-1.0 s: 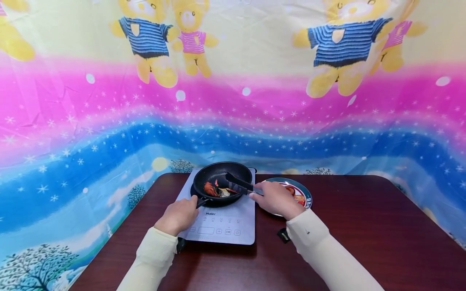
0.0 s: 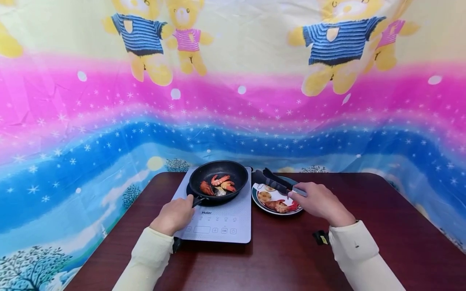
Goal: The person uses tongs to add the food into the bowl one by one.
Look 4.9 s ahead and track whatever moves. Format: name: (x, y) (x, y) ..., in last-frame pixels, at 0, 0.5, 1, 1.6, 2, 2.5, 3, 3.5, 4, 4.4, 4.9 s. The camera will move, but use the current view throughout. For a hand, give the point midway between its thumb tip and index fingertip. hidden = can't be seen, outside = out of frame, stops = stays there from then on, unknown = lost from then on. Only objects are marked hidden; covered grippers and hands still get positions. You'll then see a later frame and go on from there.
black tongs: (275, 183) (282, 194) (279, 194) (274, 196) (272, 198) (274, 198) (276, 194) (280, 183) (259, 178) (249, 176) (242, 176)
roasted garlic half: (264, 196) (264, 196) (264, 196) (264, 196) (264, 196) (264, 195) (265, 190) (268, 177) (246, 170) (236, 171) (235, 173)
right hand: (293, 193) (298, 208) (295, 208) (289, 208) (284, 211) (288, 209) (291, 207) (294, 194) (275, 190) (261, 187) (256, 183)

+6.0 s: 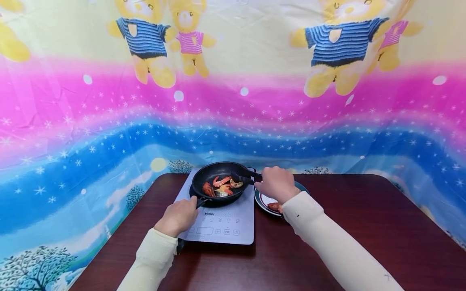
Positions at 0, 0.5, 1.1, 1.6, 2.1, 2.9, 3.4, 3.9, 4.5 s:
black tongs: (249, 177) (270, 177) (285, 181) (283, 187) (280, 188) (281, 193) (280, 193) (282, 189) (272, 176)
roasted garlic half: (273, 188) (273, 188) (273, 188) (273, 188) (273, 188) (271, 191) (271, 191) (272, 185) (260, 170)
right hand: (262, 187) (284, 183) (301, 192) (297, 195) (294, 196) (295, 203) (294, 204) (295, 199) (286, 185)

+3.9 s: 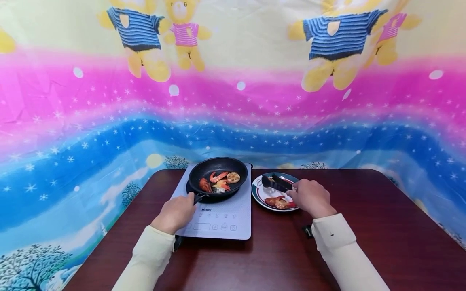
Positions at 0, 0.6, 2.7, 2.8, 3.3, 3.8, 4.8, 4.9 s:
black tongs: (280, 184) (269, 172) (248, 183) (249, 183) (261, 183) (281, 175) (299, 187) (299, 187)
roasted garlic half: (269, 181) (257, 166) (232, 182) stops
right hand: (292, 194) (284, 181) (265, 193) (266, 193) (282, 190) (303, 184) (318, 195) (317, 195)

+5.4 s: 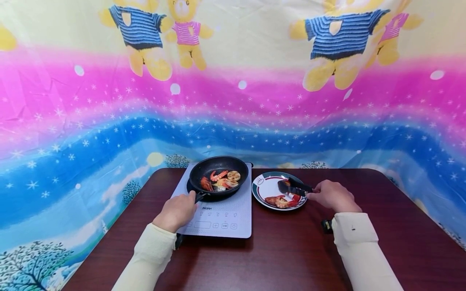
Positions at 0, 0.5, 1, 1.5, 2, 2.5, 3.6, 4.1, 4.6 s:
black tongs: (298, 188) (297, 188) (297, 188) (297, 185) (296, 184) (289, 175) (256, 179) stops
round brown mushroom: (285, 184) (286, 184) (286, 184) (284, 181) (283, 179) (276, 170) (240, 171) (240, 172) (234, 176)
right hand: (315, 196) (315, 196) (315, 194) (314, 192) (314, 190) (307, 183) (273, 186) stops

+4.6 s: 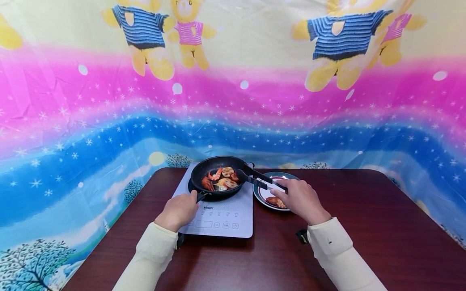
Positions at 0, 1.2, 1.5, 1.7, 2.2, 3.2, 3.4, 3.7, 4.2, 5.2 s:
black tongs: (256, 178) (289, 178) (292, 190) (293, 196) (293, 195) (289, 185) (293, 184) (296, 188) (301, 194) (290, 194)
orange-yellow seafood piece: (282, 204) (282, 204) (282, 204) (282, 204) (283, 202) (277, 183) (272, 186) stops
right hand: (275, 188) (311, 186) (314, 196) (316, 201) (313, 201) (309, 192) (314, 191) (320, 195) (324, 201) (307, 203)

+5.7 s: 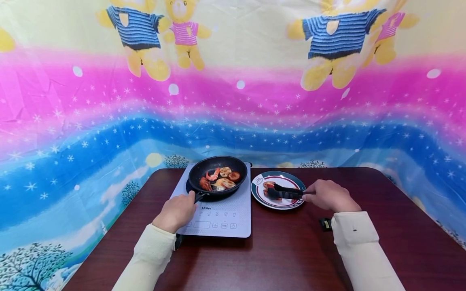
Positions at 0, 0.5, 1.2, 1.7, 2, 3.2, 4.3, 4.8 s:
black tongs: (288, 192) (291, 195) (289, 197) (292, 194) (291, 188) (250, 163) (234, 175) (234, 176)
reddish-brown crayfish piece: (270, 192) (271, 193) (271, 195) (272, 193) (273, 185) (230, 155) (213, 174) (212, 175)
right hand: (307, 199) (311, 202) (308, 205) (312, 201) (311, 196) (265, 171) (248, 181) (248, 182)

